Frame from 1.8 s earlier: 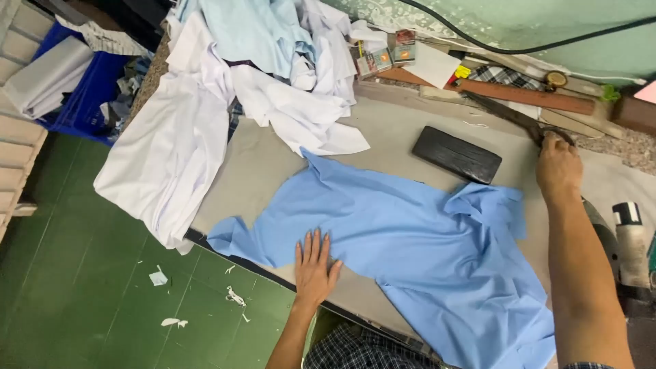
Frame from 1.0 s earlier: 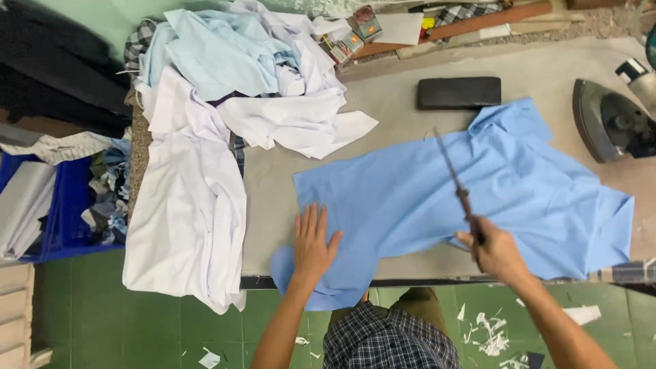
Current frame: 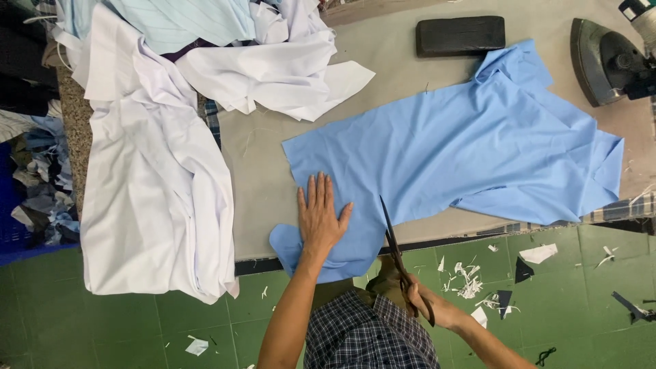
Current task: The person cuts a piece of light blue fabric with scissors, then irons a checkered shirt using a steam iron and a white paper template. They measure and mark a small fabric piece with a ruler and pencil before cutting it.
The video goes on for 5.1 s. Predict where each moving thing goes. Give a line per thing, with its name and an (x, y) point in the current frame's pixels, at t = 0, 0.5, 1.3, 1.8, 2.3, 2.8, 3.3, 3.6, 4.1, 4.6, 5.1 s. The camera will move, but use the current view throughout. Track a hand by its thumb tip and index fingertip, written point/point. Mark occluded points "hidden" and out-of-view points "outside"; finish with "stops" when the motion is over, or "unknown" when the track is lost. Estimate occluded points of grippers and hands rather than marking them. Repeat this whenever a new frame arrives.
large dark tailor's scissors: (396, 254) (399, 265) (384, 211) (373, 176) (394, 176) (603, 125) (601, 110) (510, 109) (481, 95) (498, 104) (502, 76)
large light blue fabric: (482, 149) (482, 149) (482, 149) (482, 149) (482, 149) (508, 146) (357, 42) outside outside stops
light blue fabric panel: hidden hidden hidden hidden hidden (352, 195) (352, 195) (352, 195) (363, 183) (398, 177) (428, 158)
left hand: (351, 204)/(327, 176) (349, 203)/(328, 177) (349, 203)/(329, 177) (351, 202)/(329, 177) (352, 204)/(330, 179) (560, 168)/(537, 113) (307, 38)/outside (304, 35)/(283, 13) (444, 134)/(410, 115) (522, 170)/(512, 157) (406, 201)/(383, 185)
right hand: (409, 288)/(391, 280) (413, 300)/(399, 302) (391, 232)/(384, 253) (377, 193)/(379, 217) (406, 186)/(401, 218) (623, 153)/(573, 164) (616, 142)/(577, 150) (519, 145)/(518, 143) (487, 122)/(490, 99) (497, 136)/(513, 114) (494, 109)/(514, 85)

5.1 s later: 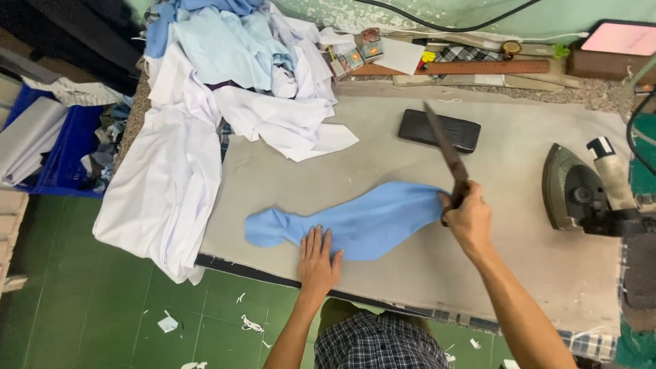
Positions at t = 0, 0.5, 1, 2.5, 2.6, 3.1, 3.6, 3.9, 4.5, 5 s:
large dark tailor's scissors: (458, 172) (464, 251) (370, 326) (313, 282) (314, 283) (312, 281) (305, 264) (301, 253) (448, 198) (410, 156)
light blue fabric panel: (371, 220) (393, 228) (388, 232) (382, 232) (372, 231) (390, 232) stops
small light blue fabric scrap: hidden hidden hidden hidden hidden hidden hidden hidden (310, 186) (295, 77)
left hand: (341, 251)/(328, 230) (327, 245)/(327, 222) (321, 255)/(317, 232) (271, 204)/(272, 205) (259, 205)/(263, 210) (305, 255)/(302, 231) (299, 251)/(297, 232) (299, 251)/(298, 232) (300, 181)/(295, 188) (335, 186)/(322, 175)
right hand: (443, 198)/(470, 183) (454, 290)/(461, 283) (380, 363)/(379, 353) (319, 313)/(313, 314) (320, 314)/(313, 316) (317, 315)/(312, 314) (307, 291)/(304, 298) (305, 276)/(307, 294) (440, 232)/(450, 228) (411, 187)/(420, 163)

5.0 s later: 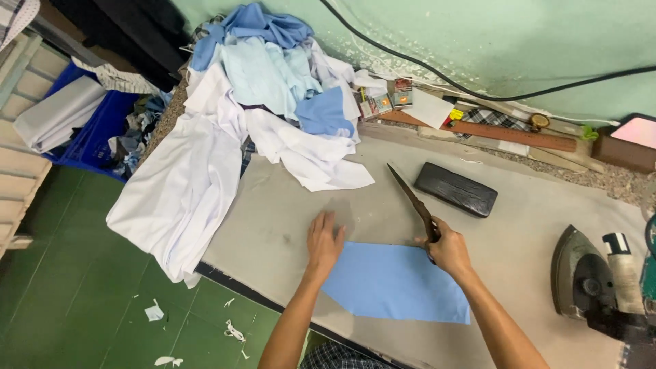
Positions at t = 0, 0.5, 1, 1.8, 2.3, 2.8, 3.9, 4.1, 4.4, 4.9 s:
large dark tailor's scissors: (423, 213) (394, 184) (398, 174) stops
black and white checkered fabric: (207, 28) (207, 28) (207, 28) (209, 40) outside (430, 244) (354, 212) (345, 216) (342, 211) (330, 211)
steam iron: (594, 279) (594, 279) (594, 279) (594, 279) (594, 279) (594, 279) (594, 279) (590, 276) (603, 264) (612, 267)
left hand: (343, 225)/(333, 211) (269, 200)/(267, 193) (239, 127)/(236, 125) (212, 50)/(213, 57) outside (400, 275)/(410, 265) (318, 150)/(319, 134) (306, 191)/(301, 177) (371, 246)/(362, 236) (275, 238)/(273, 233)
right hand: (419, 242)/(432, 219) (391, 218)/(398, 200) (323, 213)/(330, 199) (310, 176)/(316, 166) (312, 181)/(331, 168) (416, 277)/(433, 265) (383, 275)/(391, 242) (603, 276)/(654, 268) (621, 260)/(653, 262) (468, 205)/(478, 186)

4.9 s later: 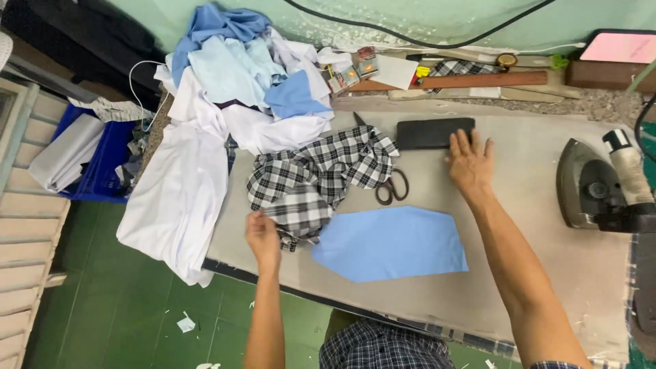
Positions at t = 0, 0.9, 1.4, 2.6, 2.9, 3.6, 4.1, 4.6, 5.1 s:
black and white checkered fabric: (311, 182) (305, 195) (270, 245) (306, 207) (296, 203) (287, 206) stops
white paper template: (395, 71) (395, 71) (395, 71) (397, 156) (396, 244) (389, 261) (370, 242) (357, 223) (358, 225)
left hand: (266, 218)/(263, 214) (317, 234)/(320, 236) (200, 211)/(220, 209) (359, 212)/(352, 194) (314, 221)/(311, 203) (371, 257)/(372, 255) (355, 239)/(358, 247) (336, 219)/(339, 223) (333, 219)/(339, 222)
right hand: (447, 156)/(454, 135) (364, 214)/(355, 174) (362, 270)/(364, 270) (412, 154)/(419, 152) (419, 247)/(419, 241) (411, 264)/(423, 259) (397, 242)/(390, 241) (379, 228)/(382, 228) (379, 218)/(381, 215)

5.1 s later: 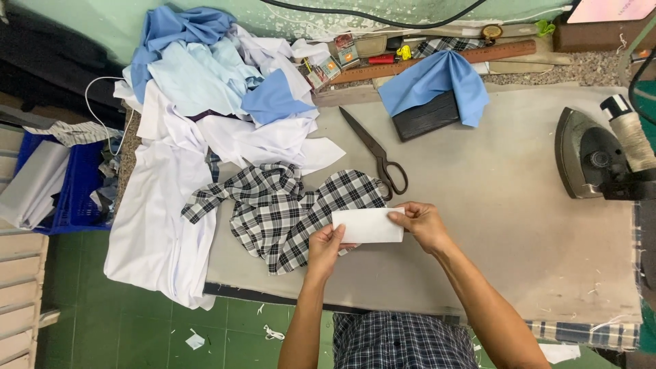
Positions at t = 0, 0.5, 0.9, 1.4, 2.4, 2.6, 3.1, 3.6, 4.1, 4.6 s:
large dark tailor's scissors: (378, 153) (378, 153) (397, 155) (453, 222) (464, 253) (485, 233) (427, 173) (360, 114) (365, 120) (365, 120)
black and white checkered fabric: (287, 215) (287, 215) (287, 215) (287, 215) (287, 215) (287, 215) (287, 215) (289, 215) (280, 216) (295, 140)
white paper template: (368, 225) (331, 225) (321, 217) (331, 195) (340, 215) (364, 220) (360, 62) (367, 62) stops
left hand: (342, 225)/(348, 226) (340, 219)/(343, 217) (333, 208)/(331, 209) (341, 191)/(344, 189) (353, 225)/(348, 213) (375, 230)/(370, 219) (360, 161)/(346, 150) (333, 206)/(327, 198) (352, 224)/(336, 182) (223, 178)/(209, 158)
right hand: (390, 216)/(391, 212) (365, 194)/(367, 189) (406, 171)/(411, 154) (456, 258)/(451, 252) (470, 280)/(444, 267) (471, 264)/(471, 259) (422, 210)/(436, 199) (362, 140)/(371, 120) (349, 208)/(355, 207) (461, 123)/(462, 130)

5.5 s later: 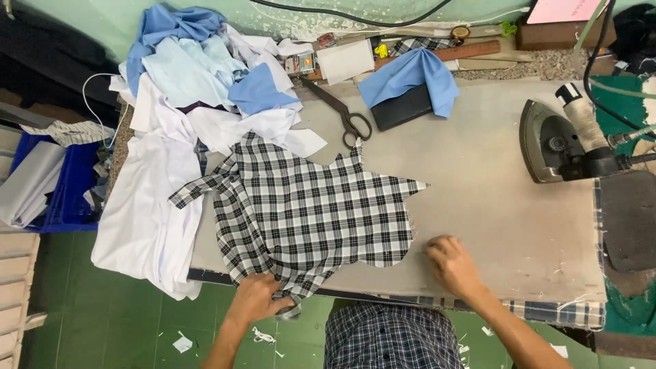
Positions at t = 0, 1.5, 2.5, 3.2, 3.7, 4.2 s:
white paper template: (345, 60) (345, 60) (345, 60) (319, 66) (325, 145) (333, 183)
steam iron: (560, 141) (385, 213) (469, 187) (478, 161) (481, 183) (490, 187)
left hand: (295, 301)/(278, 292) (330, 202)/(316, 181) (322, 106)/(318, 99) (298, 70)/(297, 71) (300, 147)/(295, 161) (301, 186)/(296, 196)
right hand: (435, 258)/(428, 250) (365, 205)/(385, 202) (463, 160)/(485, 172) (471, 140)/(487, 143) (466, 165)/(485, 165) (507, 217)/(512, 194)

